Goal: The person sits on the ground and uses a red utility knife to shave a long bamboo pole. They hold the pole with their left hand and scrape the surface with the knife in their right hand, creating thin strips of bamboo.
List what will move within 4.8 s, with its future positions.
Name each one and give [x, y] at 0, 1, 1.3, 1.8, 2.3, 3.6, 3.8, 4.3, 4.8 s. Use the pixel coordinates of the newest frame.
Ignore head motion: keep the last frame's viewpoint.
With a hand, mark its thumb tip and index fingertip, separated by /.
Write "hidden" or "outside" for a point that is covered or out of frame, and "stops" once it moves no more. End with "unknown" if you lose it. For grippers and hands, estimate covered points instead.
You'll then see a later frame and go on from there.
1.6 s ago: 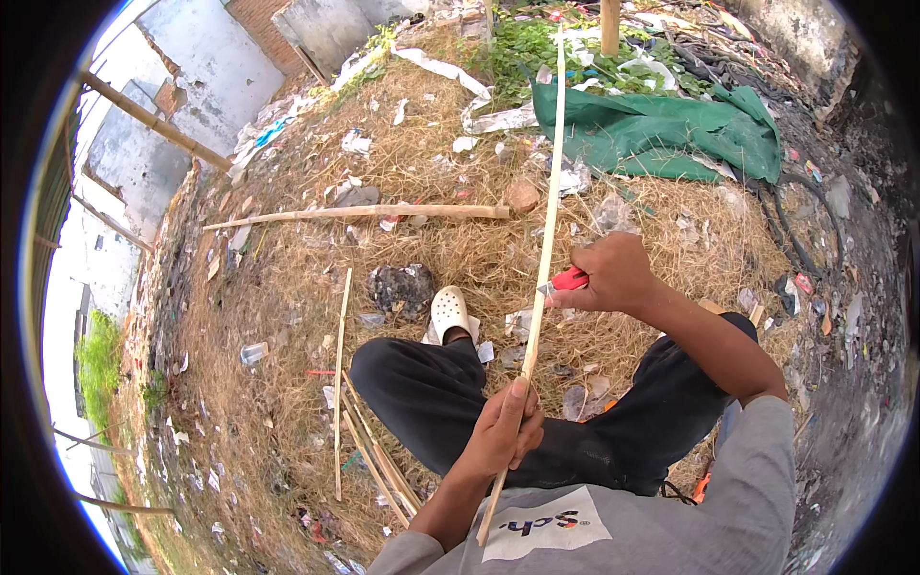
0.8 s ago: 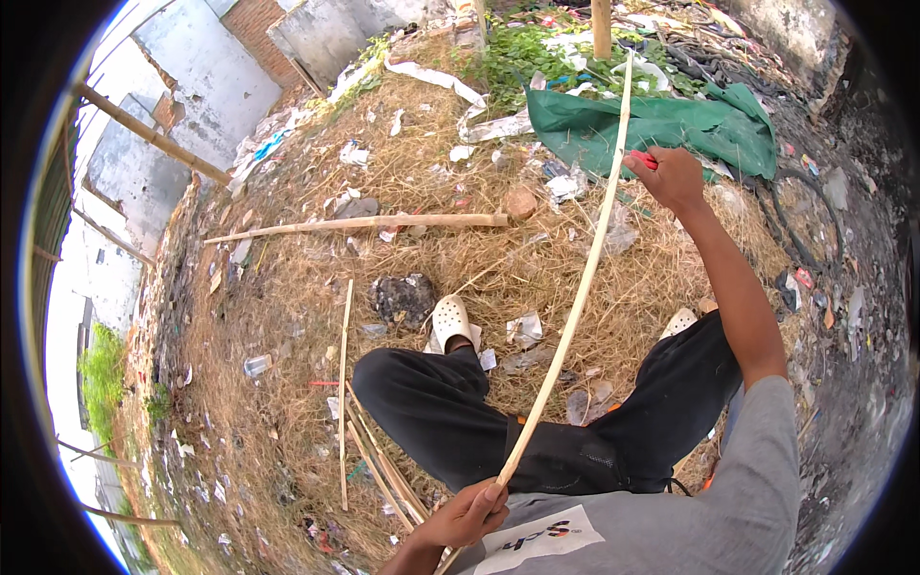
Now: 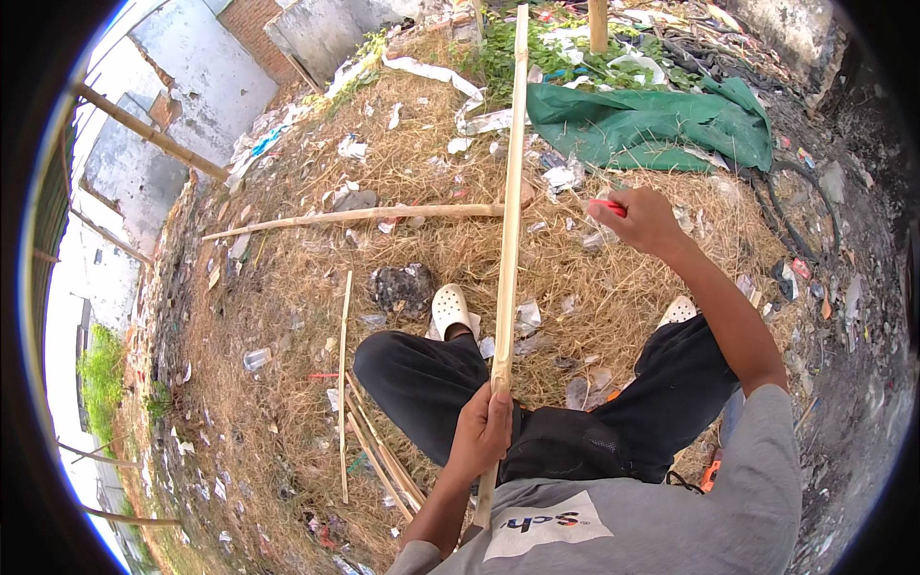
long flat bamboo strip: [509, 259] [530, 250] [537, 256] [540, 271] [565, 269] [588, 269] [585, 272] [593, 292] [618, 349]
red utility knife: [615, 207] [558, 276] [566, 263] [579, 224] [620, 151] [662, 130] [675, 126] [673, 143] [671, 159]
left hand: [502, 386]/[511, 410] [516, 360]/[528, 387] [519, 378]/[529, 405] [515, 403]/[518, 429] [527, 429]/[529, 449] [514, 449]/[512, 464] [507, 456]/[510, 472] [503, 474]/[504, 490] [480, 524]/[481, 515]
right hand: [587, 212]/[621, 223] [535, 304]/[578, 277] [544, 290]/[590, 258] [555, 253]/[602, 229] [596, 152]/[632, 161] [640, 123]/[659, 146] [656, 112]/[673, 145] [658, 125]/[675, 148] [718, 129]/[723, 157]

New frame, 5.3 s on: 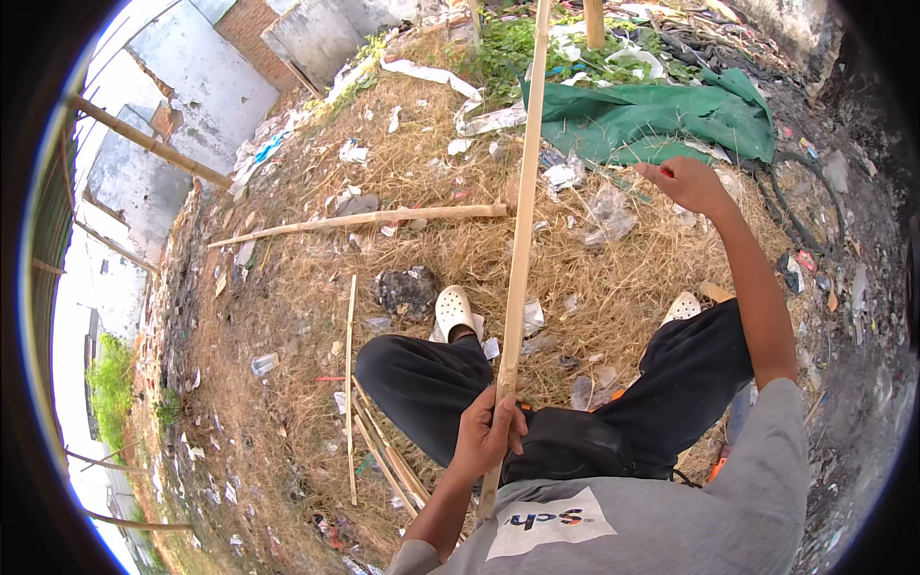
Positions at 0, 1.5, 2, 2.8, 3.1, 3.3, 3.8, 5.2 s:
long flat bamboo strip: [520, 259] [528, 250] [522, 250] [528, 244] [530, 248] [543, 269] [534, 261] [538, 258]
red utility knife: [664, 171] [561, 254] [566, 258] [551, 285] [564, 239] [577, 231] [549, 313] [565, 270]
left hand: [508, 396]/[522, 390] [516, 360]/[507, 324] [512, 367]/[503, 337] [516, 363]/[507, 326] [517, 373]/[509, 341] [523, 391]/[517, 356] [528, 372]/[520, 340] [529, 378]/[521, 344]
right hand: [639, 171]/[679, 193] [539, 280]/[586, 252] [540, 284]/[588, 264] [531, 314]/[580, 280] [540, 257]/[589, 242] [553, 250]/[600, 242] [531, 345]/[579, 310] [539, 301]/[588, 273]

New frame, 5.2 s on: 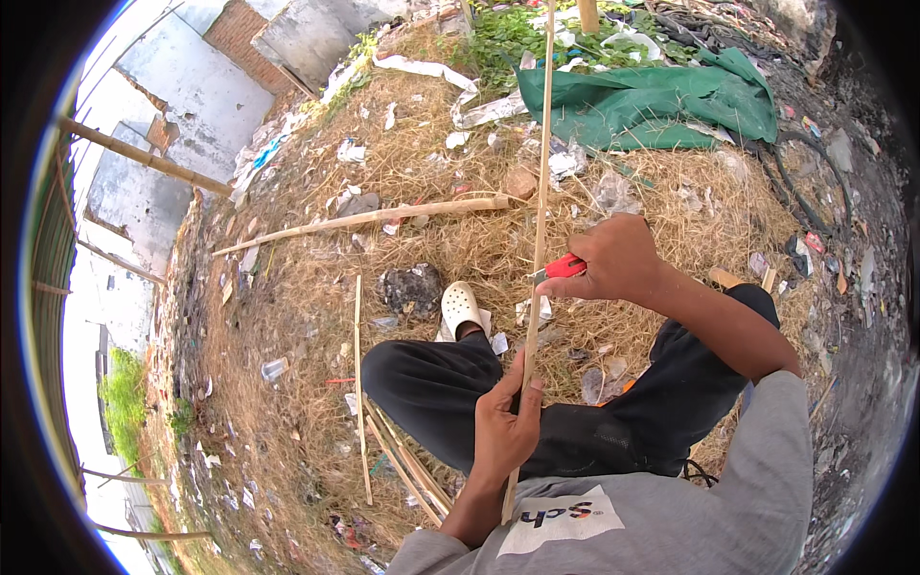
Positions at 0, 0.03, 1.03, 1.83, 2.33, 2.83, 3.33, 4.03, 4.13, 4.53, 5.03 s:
long flat bamboo strip: [540, 254] [541, 255] [591, 296] [588, 300] [571, 266] [570, 276] [571, 281] [555, 268] [570, 265] [546, 271] [535, 275]
red utility knife: [569, 266] [569, 268] [664, 128] [662, 160] [613, 196] [613, 199] [682, 148] [599, 220] [619, 192] [580, 240] [560, 270]
left hand: [536, 379]/[526, 344] [536, 379]/[526, 344] [525, 462]/[525, 430] [517, 462]/[523, 439] [549, 366]/[565, 351] [542, 379]/[560, 387] [538, 401]/[551, 408] [536, 383]/[558, 368] [539, 407]/[562, 393] [530, 381]/[543, 365] [525, 363]/[530, 339]
right hand: [543, 300]/[593, 268] [543, 303]/[593, 272] [633, 128]/[670, 150] [636, 138]/[655, 165] [586, 183]/[594, 200] [585, 194]/[583, 198] [652, 144]/[661, 151] [564, 217]/[572, 231] [583, 186]/[589, 200] [553, 254]/[586, 250] [534, 304]/[581, 284]

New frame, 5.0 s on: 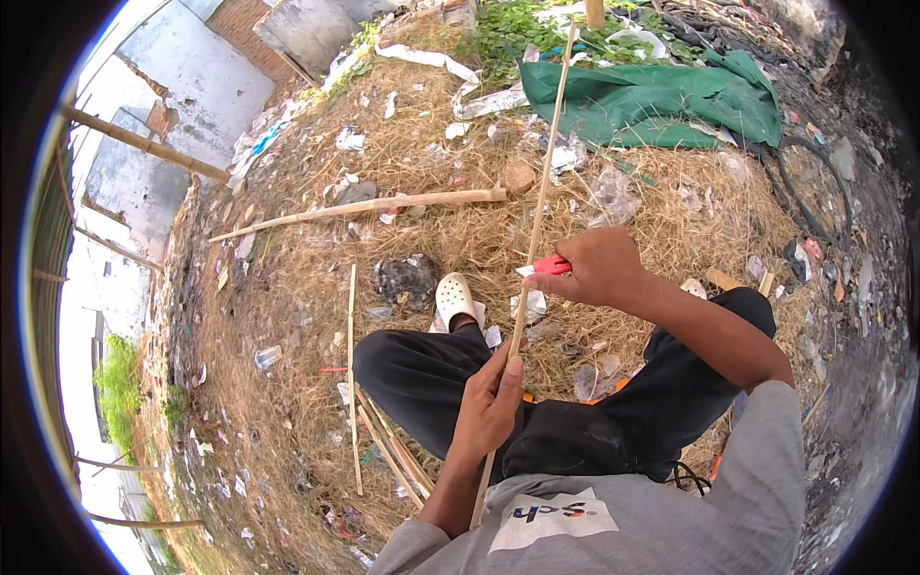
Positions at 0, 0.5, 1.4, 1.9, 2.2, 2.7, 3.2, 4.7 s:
long flat bamboo strip: [529, 270] [528, 257] [537, 272] [551, 285] [569, 306] [615, 337] [581, 247] [558, 299]
red utility knife: [555, 266] [547, 283] [564, 253] [592, 193] [635, 147] [672, 147] [708, 149] [618, 215]
left hand: [516, 359]/[522, 334] [518, 342]/[540, 331] [520, 374]/[539, 360] [527, 397]/[544, 385] [527, 433]/[542, 418] [518, 483]/[536, 474] [523, 395]/[548, 389] outside
right hand: [527, 299]/[575, 280] [528, 312]/[577, 276] [538, 284]/[587, 251] [564, 215]/[607, 203] [604, 155]/[645, 167] [697, 110]/[721, 144] [684, 143]/[706, 175] [588, 191]/[599, 213]

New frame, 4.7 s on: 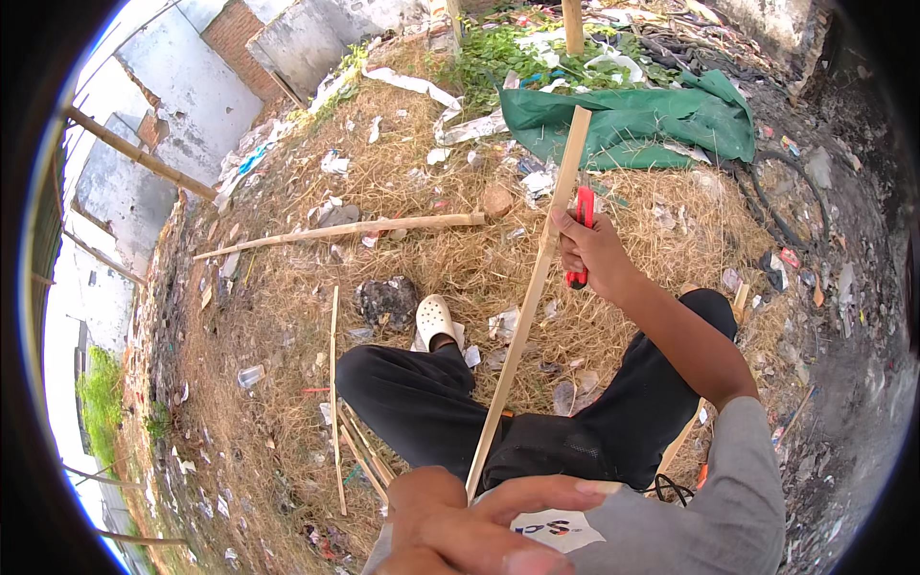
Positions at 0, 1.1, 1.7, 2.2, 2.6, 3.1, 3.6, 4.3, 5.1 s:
long flat bamboo strip: [528, 313] [528, 311] [519, 324] [508, 317] [509, 329] [516, 372] [509, 341] [512, 330] [519, 352]
red utility knife: [582, 233] [580, 239] [573, 246] [561, 259] [554, 271] [586, 202] [558, 262] [542, 284] [580, 233]
left hand: outside outside [525, 317]/[531, 288] [507, 314]/[519, 296] [514, 344]/[509, 316] [516, 385]/[519, 358] [499, 361]/[516, 341] [504, 350]/[518, 331] [508, 384]/[516, 359]
right hand: [553, 211]/[565, 231] [553, 218]/[564, 239] [549, 223]/[563, 244] [534, 269]/[579, 267] [528, 294]/[579, 276] [560, 217]/[604, 214] [537, 270]/[579, 263] [522, 315]/[571, 280] [552, 248]/[594, 242]

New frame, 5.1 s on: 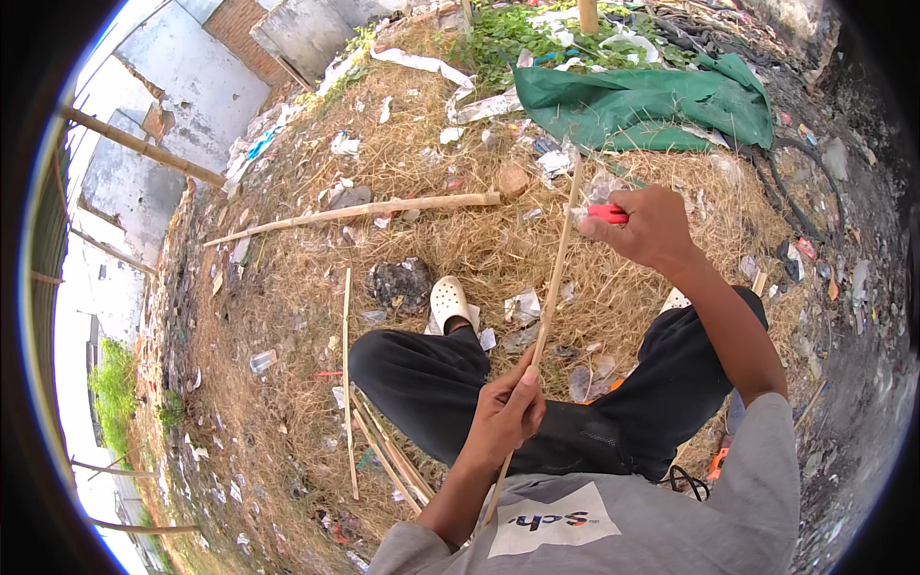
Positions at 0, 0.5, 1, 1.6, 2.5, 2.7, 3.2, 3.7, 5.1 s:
long flat bamboo strip: [543, 338] [539, 324] [542, 321] [537, 341] [532, 321] [534, 319] [532, 324] [546, 372] [564, 360]
red utility knife: [609, 214] [573, 279] [593, 211] [602, 203] [561, 281] [563, 272] [565, 265] [634, 147] [628, 163]
left hand: [532, 372]/[540, 344] [533, 361]/[536, 331] [533, 368]/[543, 338] [518, 373]/[543, 354] [513, 348]/[538, 331] [516, 347]/[541, 331] [516, 347]/[543, 331] [510, 389]/[538, 376] [530, 398]/[554, 384]
right hand: [581, 230]/[623, 224] [549, 306]/[598, 273] [568, 226]/[615, 211] [577, 213]/[618, 216] [538, 311]/[590, 281] [541, 306]/[594, 272] [544, 297]/[594, 261] [590, 159]/[633, 178] [594, 166]/[632, 187]

